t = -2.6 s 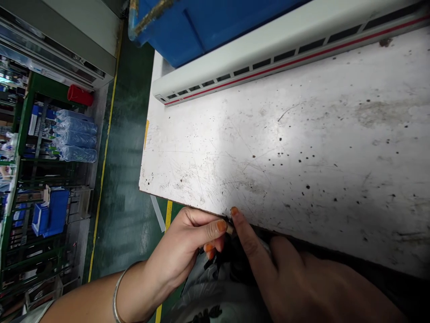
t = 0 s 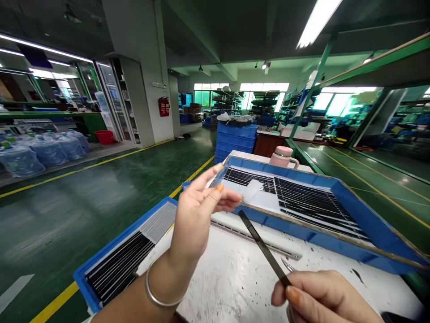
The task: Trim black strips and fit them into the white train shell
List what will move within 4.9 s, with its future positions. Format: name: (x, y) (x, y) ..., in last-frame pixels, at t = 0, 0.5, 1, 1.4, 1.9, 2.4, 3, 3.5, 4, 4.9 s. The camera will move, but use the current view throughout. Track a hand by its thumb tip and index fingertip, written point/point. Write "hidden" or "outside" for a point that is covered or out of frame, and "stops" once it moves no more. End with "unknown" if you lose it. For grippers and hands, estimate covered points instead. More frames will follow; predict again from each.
white train shell with red stripe: (254, 235) (254, 235) (254, 235) (254, 235) (240, 227) (260, 238) (266, 245) (264, 244) (265, 240) (265, 240)
black window strip: hidden hidden (253, 238) (251, 230) (255, 227) (247, 240) (248, 241) (247, 240) (247, 236) (248, 234)
left hand: (226, 181)/(222, 166) (229, 188)/(219, 172) (244, 215)/(235, 179) (242, 212)/(229, 178) (207, 224)/(210, 206) (221, 220)/(225, 216) (227, 224)/(231, 222) (229, 228)/(229, 223) (227, 223)/(227, 219) (224, 217)/(227, 221)

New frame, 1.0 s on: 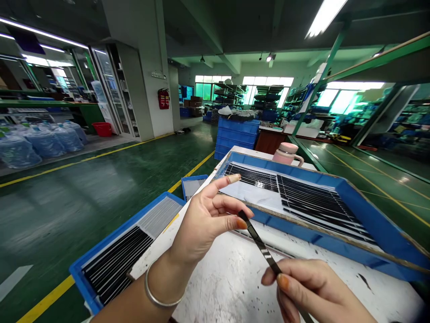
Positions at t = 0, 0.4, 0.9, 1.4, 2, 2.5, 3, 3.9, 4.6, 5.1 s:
white train shell with red stripe: (265, 238) (265, 238) (242, 227) (264, 240) (271, 249) (268, 247) (269, 242) stops
black window strip: (262, 247) (259, 237) (260, 230) (250, 243) (251, 244) (250, 244) (251, 239) (251, 237) (250, 240) (251, 241)
left hand: (253, 220)/(241, 178) (250, 218)/(235, 176) (207, 223)/(210, 205) (223, 221)/(227, 216) (230, 225)/(233, 223) (231, 230)/(231, 223) (229, 225)/(229, 220) (227, 219)/(228, 222) (229, 223)/(231, 222) (230, 227)/(227, 221)
right hand: (273, 270)/(262, 294) (274, 258)/(262, 271) (275, 240)/(273, 247) (263, 252)/(261, 252) (265, 254)/(266, 258) (265, 251)/(268, 251) (273, 251)/(271, 245) (274, 250)/(267, 244) (274, 256)/(269, 246) (272, 251)/(269, 239)

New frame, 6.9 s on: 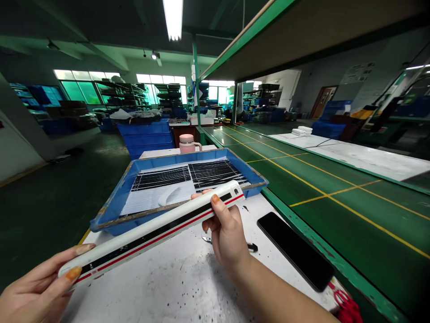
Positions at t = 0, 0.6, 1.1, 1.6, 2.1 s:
white train shell with red stripe: (158, 231) (160, 231) (172, 220) (157, 230) (152, 234)
black window strip: (158, 233) (160, 233) (169, 224) (159, 230) (154, 233)

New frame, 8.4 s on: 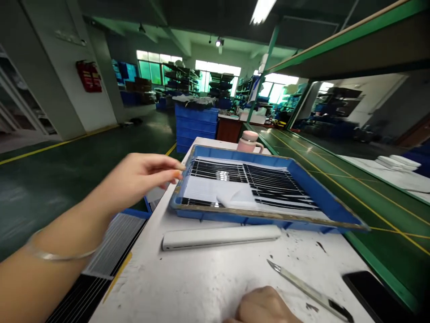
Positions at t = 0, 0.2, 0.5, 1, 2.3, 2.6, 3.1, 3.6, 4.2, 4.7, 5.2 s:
black window strip: hidden hidden hidden hidden outside outside outside outside (280, 249) (280, 254) (282, 242)
left hand: (182, 172)/(184, 169) (262, 189)/(260, 191) (249, 183)/(245, 178) (234, 181)/(231, 176) (279, 311)/(269, 293) outside/(277, 310) outside outside/(284, 319) (238, 259)/(251, 255) (237, 262)/(254, 260) (246, 293)/(246, 249)

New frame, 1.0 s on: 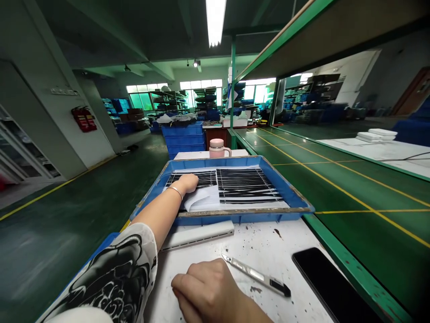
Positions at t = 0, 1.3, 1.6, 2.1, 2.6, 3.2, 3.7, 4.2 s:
black window strip: hidden (165, 299) (170, 302) (166, 308) (152, 319) (198, 239) (192, 243) (193, 233)
left hand: (200, 188)/(198, 184) (180, 287)/(186, 277) (181, 296)/(186, 289) (172, 301)/(185, 303) (168, 295)/(185, 293) (144, 251)/(165, 247) (143, 252)/(163, 250) (124, 269)/(143, 241)
right hand: (182, 290)/(178, 296) (208, 235)/(206, 231) (208, 240)/(204, 237) (210, 240)/(202, 240) (205, 240)/(203, 245) (236, 216)/(236, 219) (232, 223)/(234, 223) (234, 217)/(234, 221)

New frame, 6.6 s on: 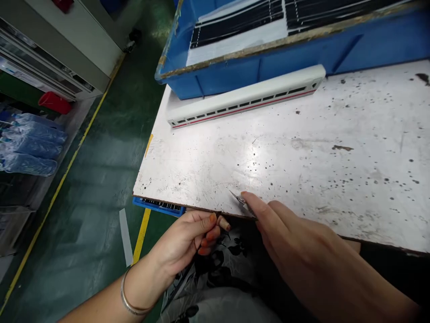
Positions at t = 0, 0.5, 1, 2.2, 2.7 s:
black window strip: (195, 256) (200, 251) (203, 249) (203, 238) (202, 238)
left hand: (219, 214)/(227, 230) (219, 213)/(218, 230) (224, 215)/(213, 237) (225, 210)/(210, 238) (223, 212)/(208, 237)
right hand: (259, 222)/(252, 189) (278, 248)/(238, 204) (274, 245)/(235, 207) (258, 249)/(233, 211) unknown

